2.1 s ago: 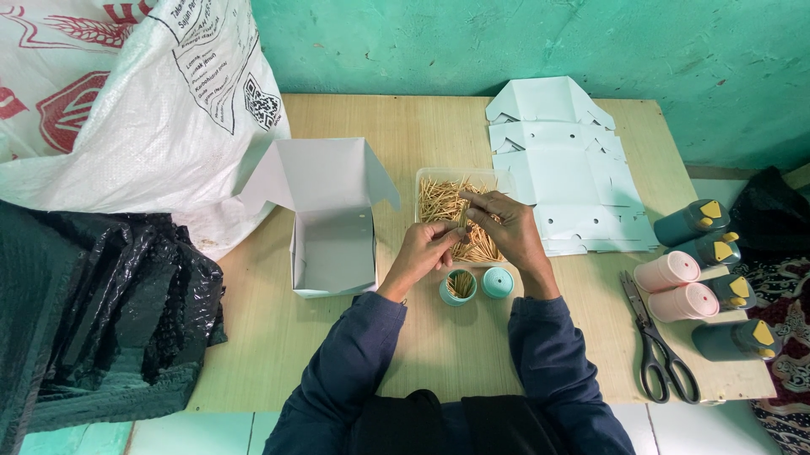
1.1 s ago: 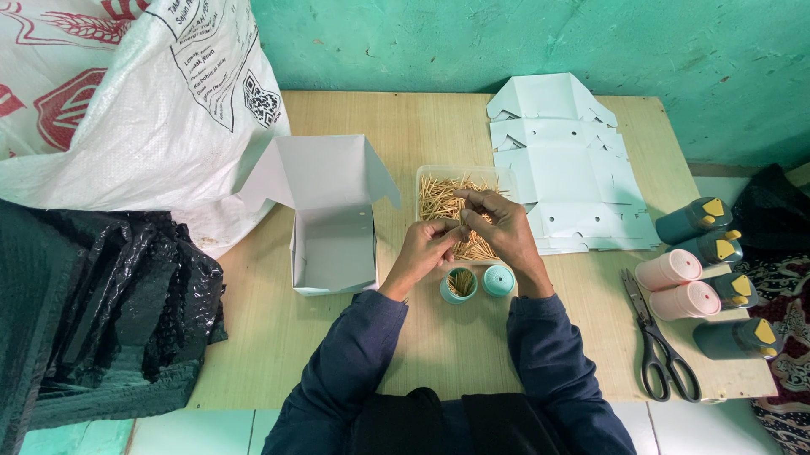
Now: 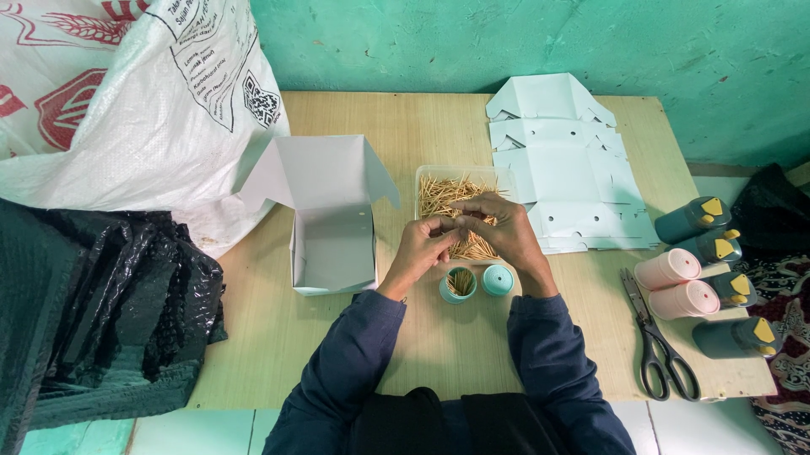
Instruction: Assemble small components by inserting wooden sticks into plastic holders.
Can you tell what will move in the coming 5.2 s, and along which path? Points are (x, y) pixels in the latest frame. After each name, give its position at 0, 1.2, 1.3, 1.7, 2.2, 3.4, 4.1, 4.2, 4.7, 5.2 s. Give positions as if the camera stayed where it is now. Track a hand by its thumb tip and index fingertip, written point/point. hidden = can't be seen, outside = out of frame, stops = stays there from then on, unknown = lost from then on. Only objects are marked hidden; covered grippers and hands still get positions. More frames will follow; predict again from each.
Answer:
small bunch of wooden toothpicks: (457, 222) (467, 279) (467, 280) (466, 279) hidden hidden hidden hidden hidden hidden
small bunch of wooden toothpicks: hidden hidden hidden hidden hidden hidden (493, 216) (496, 219) (494, 216) (472, 199)
left hand: (469, 228)/(466, 227) (472, 286)/(472, 282) (472, 286)/(472, 281) (466, 286)/(466, 278) (462, 282)/(464, 278) (490, 225)/(494, 219) (485, 219)/(490, 211) (493, 225)/(493, 212) (491, 225)/(491, 223) (479, 213)/(478, 208)
right hand: (457, 221)/(454, 204) (472, 280)/(475, 277) (471, 281)/(474, 279) (471, 284)/(473, 281) (489, 271)/(490, 268) (494, 240)/(506, 241) (507, 221)/(512, 221) (498, 219)/(502, 220) (499, 209)/(497, 212) (483, 221)/(483, 224)

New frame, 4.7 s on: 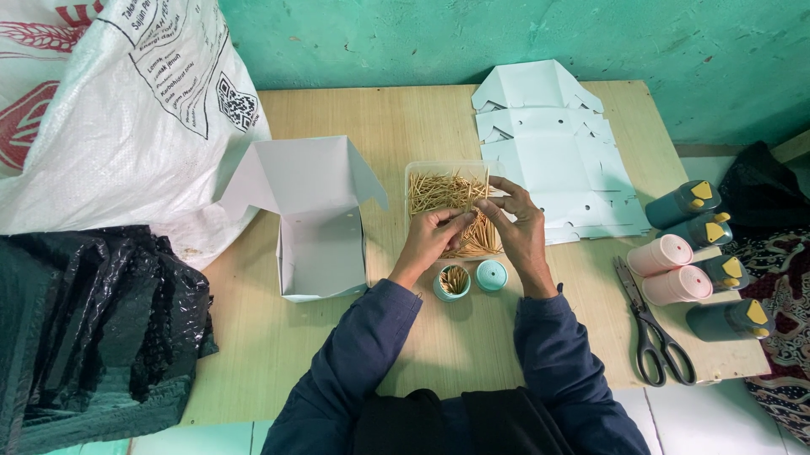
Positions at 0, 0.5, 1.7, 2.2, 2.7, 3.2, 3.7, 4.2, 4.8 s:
small bunch of wooden toothpicks: (475, 210) (452, 193) (450, 189) (460, 197) (453, 191) (465, 199) (477, 213) (478, 217) (479, 220)
left hand: (472, 219)/(472, 217) (459, 208)/(459, 202) (452, 206)/(457, 197) (467, 213)/(470, 202) (457, 205)/(463, 201) (464, 215)/(470, 212) (474, 225)/(478, 219) (472, 227)/(477, 220) (481, 229)/(482, 223)
right hand: (479, 203)/(477, 206) (463, 216)/(465, 219) (479, 208)/(483, 211) (466, 219)/(467, 221) (475, 218)/(479, 213) (485, 209)/(487, 211) (483, 204)/(489, 193) (482, 207)/(484, 189) (477, 212)/(480, 190)

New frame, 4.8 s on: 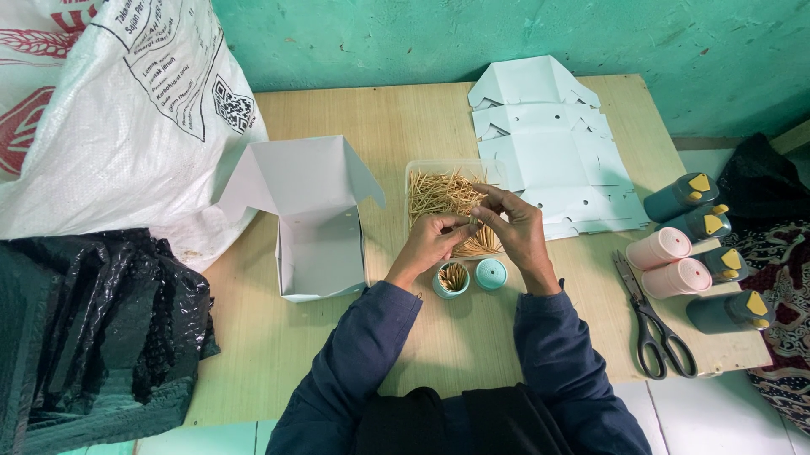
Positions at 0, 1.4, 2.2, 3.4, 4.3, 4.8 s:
small bunch of wooden toothpicks: (475, 217) (458, 245) (447, 275) hidden hidden hidden
left hand: (477, 227)/(477, 220) (458, 254)/(458, 249) (441, 284)/(441, 275) (465, 229)/(470, 225) (460, 219)/(466, 215) (452, 217)/(460, 212)
right hand: (472, 209)/(475, 188) (459, 240)/(461, 234) (450, 288)/(448, 285) (476, 238)/(483, 232) (463, 235)/(478, 232) (461, 227)/(471, 225)

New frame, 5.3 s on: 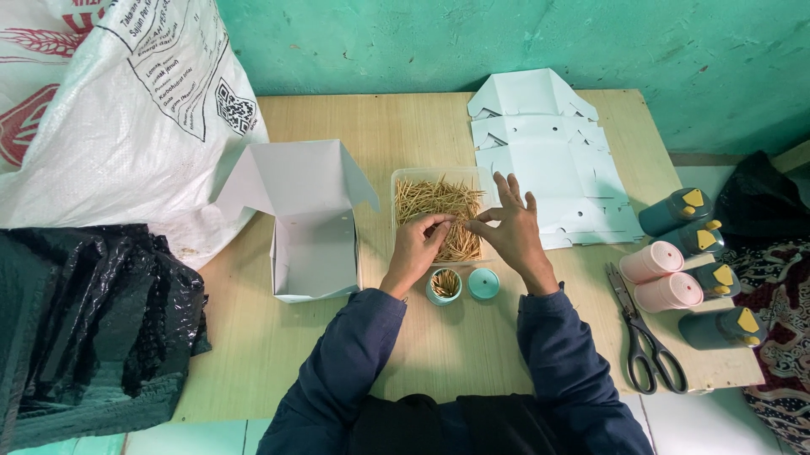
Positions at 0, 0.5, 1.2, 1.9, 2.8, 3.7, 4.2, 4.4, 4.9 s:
small bunch of wooden toothpicks: (461, 220) (449, 206) (448, 207) (449, 209) (457, 213) (453, 215) (454, 207) (446, 215) (444, 216)
right hand: (464, 224)/(475, 224) (445, 216)/(447, 222) (453, 212)/(449, 215) (455, 213)/(455, 207) (464, 202)/(467, 206) (454, 210)/(455, 212) (454, 209)/(457, 211) (445, 216)/(447, 215) (447, 214)/(440, 200)

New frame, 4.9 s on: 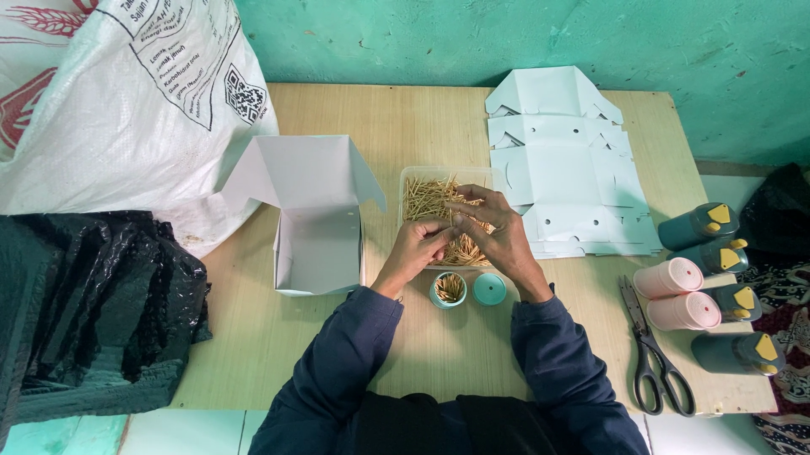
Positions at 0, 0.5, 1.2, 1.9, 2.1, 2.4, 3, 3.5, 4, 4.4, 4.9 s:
small bunch of wooden toothpicks: (452, 220) (455, 222) (456, 239) (461, 282) (459, 285) (460, 286) hidden hidden hidden hidden hidden
left hand: (460, 230)/(463, 230) (462, 231)/(463, 233) (462, 252)/(461, 249) (451, 287)/(453, 275) (453, 288)/(457, 277) (456, 289)/(457, 280) (464, 261)/(465, 258) (469, 249)/(471, 250) (458, 235)/(460, 231) (452, 229)/(456, 224) (463, 233)/(466, 223)
right hand: (455, 219)/(449, 204) (455, 220)/(454, 216) (457, 231)/(457, 226) (465, 272)/(468, 271) (462, 283)/(464, 282) (463, 286)/(465, 284) (503, 242)/(505, 241) (501, 247)/(497, 243) (510, 239)/(514, 235) (481, 236)/(485, 236) (483, 219)/(486, 217)

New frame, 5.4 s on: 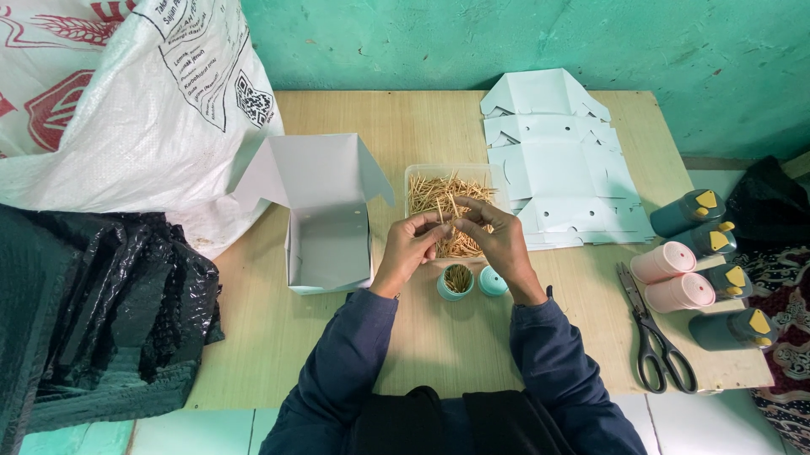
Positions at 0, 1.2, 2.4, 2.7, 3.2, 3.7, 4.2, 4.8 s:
small bunch of wooden toothpicks: (442, 212) (428, 209) (424, 207) (425, 208) (425, 210) (426, 211) (429, 214) (424, 210)
left hand: (450, 226)/(451, 216) (430, 213)/(439, 214) (427, 214)/(433, 212) (430, 212)/(435, 210) (431, 218)/(433, 214) stops
right hand: (455, 223)/(455, 199) (481, 228)/(485, 228) (445, 242)/(452, 239) (458, 234)/(465, 236) (456, 217)/(452, 219) (436, 226)/(438, 223) (435, 228)/(439, 225) (450, 212)/(451, 214)

